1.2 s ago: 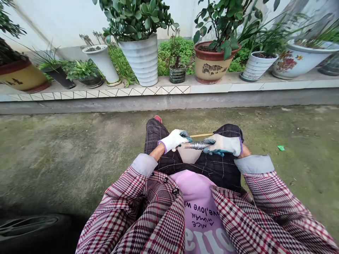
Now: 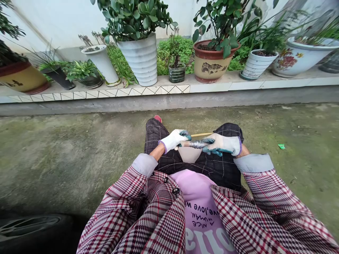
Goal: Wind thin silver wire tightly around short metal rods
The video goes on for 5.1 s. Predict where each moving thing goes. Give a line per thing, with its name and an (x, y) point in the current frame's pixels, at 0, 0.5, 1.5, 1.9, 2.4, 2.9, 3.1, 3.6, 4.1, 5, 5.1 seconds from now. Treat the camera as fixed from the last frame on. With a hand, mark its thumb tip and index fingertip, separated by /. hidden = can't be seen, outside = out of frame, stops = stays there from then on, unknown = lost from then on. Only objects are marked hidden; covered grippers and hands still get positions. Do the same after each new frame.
short rod wrapped with a thick coil of silver wire: (199, 145) (202, 136) (188, 127) (186, 124) (175, 129) (176, 136) (173, 135) (187, 158) (193, 138) hidden hidden
short, mostly bare gray-brown rod: (177, 144) (182, 145) (185, 136) (184, 141) (209, 135) (217, 137) (216, 139) (217, 141) (217, 144) (203, 143) (204, 141)
left hand: (191, 140)/(190, 139) (190, 138)/(190, 138) (188, 127)/(187, 120) (185, 125)/(182, 116) (184, 127)/(181, 121) (183, 127)/(181, 121) (179, 125)/(176, 120) (198, 156)/(198, 151) (198, 147)/(197, 140) unknown
right hand: (203, 150)/(204, 150) (202, 143)/(204, 142) (191, 139)/(192, 137) (183, 150)/(179, 140) (203, 127)/(200, 121) (212, 127)/(216, 130) (212, 130)/(216, 132) (209, 131)/(211, 131) (204, 129)/(209, 130) (195, 143)/(199, 143) (195, 142)/(200, 142)

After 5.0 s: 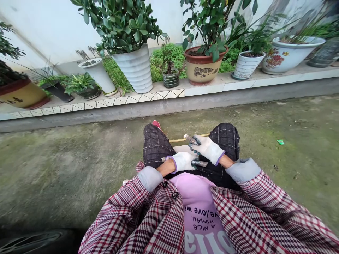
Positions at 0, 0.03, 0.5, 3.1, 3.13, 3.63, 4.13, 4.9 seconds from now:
short rod wrapped with a thick coil of silver wire: hidden hidden hidden (124, 131) (124, 132) (129, 132) (159, 137) (172, 145)
short, mostly bare gray-brown rod: (199, 145) (199, 143) (208, 142) hidden hidden hidden hidden hidden
right hand: (191, 145)/(195, 145) (191, 144)/(195, 144) (193, 131)/(198, 132) unknown

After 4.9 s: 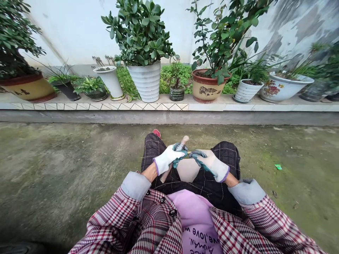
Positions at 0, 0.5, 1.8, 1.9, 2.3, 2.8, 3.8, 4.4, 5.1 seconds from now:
short rod wrapped with a thick coil of silver wire: (175, 158) hidden (178, 155) (177, 154) (172, 152) (187, 166) (180, 152) (190, 149) (191, 149)
right hand: (193, 156)/(190, 159) (198, 157)/(196, 158) (196, 155)/(194, 157) (197, 153)/(195, 155) (198, 154)/(195, 156) (200, 153)/(198, 154) (185, 163)/(186, 155) (193, 154)/(193, 152) (192, 156)/(194, 156)

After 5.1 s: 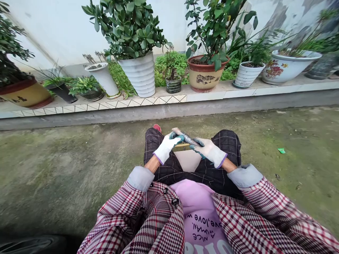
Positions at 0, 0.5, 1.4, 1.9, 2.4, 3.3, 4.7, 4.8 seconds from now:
short rod wrapped with a thick coil of silver wire: (190, 140) (193, 143) (192, 142) (194, 145) (195, 147) (199, 145) (196, 140) (196, 140)
left hand: (183, 137)/(181, 137) (184, 138)/(182, 138) (186, 139)/(185, 140) (186, 139)/(186, 139) (187, 141)/(184, 142) (192, 136)/(192, 137) (190, 138)/(187, 139) (190, 139)/(188, 140)
right hand: (191, 147)/(193, 147) (194, 144)/(193, 149) (192, 146)/(192, 145) (193, 144)/(192, 150) (193, 148)/(196, 152) (197, 142)/(194, 146) (195, 146)/(195, 141) (196, 146)/(196, 141)

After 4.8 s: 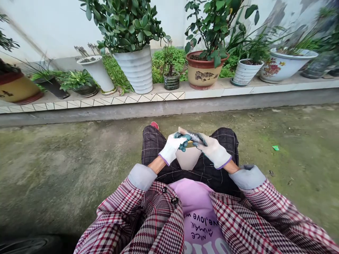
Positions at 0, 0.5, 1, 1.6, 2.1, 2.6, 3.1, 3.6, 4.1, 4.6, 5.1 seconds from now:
short rod wrapped with a thick coil of silver wire: (195, 138) (196, 140) (196, 142) (200, 145) (200, 146) (198, 144) (198, 146) (197, 144) (194, 141) (198, 142) (194, 140)
right hand: (195, 145)/(195, 140) (194, 146)/(194, 141) (194, 147)/(193, 142) (198, 142)/(197, 149) (193, 146)/(197, 150) (192, 150)/(194, 149) (192, 150)/(195, 149) (192, 150)/(193, 148) (192, 148)/(191, 142) (194, 141)/(195, 142) (193, 144)/(195, 144)

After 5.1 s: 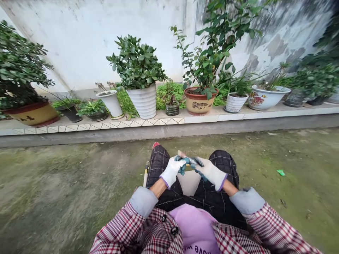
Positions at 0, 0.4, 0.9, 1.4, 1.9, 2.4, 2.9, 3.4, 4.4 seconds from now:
short rod wrapped with a thick coil of silver wire: (193, 163) (193, 164) (195, 166) (195, 165) (195, 166) (201, 168) (201, 165) (195, 160) (212, 155)
right hand: (191, 167)/(194, 167) (192, 169)/(193, 165) (192, 168)/(194, 171) (194, 169)/(192, 164) (192, 171)/(192, 166) (198, 162)/(198, 172) (199, 164)/(199, 171) (199, 165)/(196, 158) (209, 153)/(206, 154)

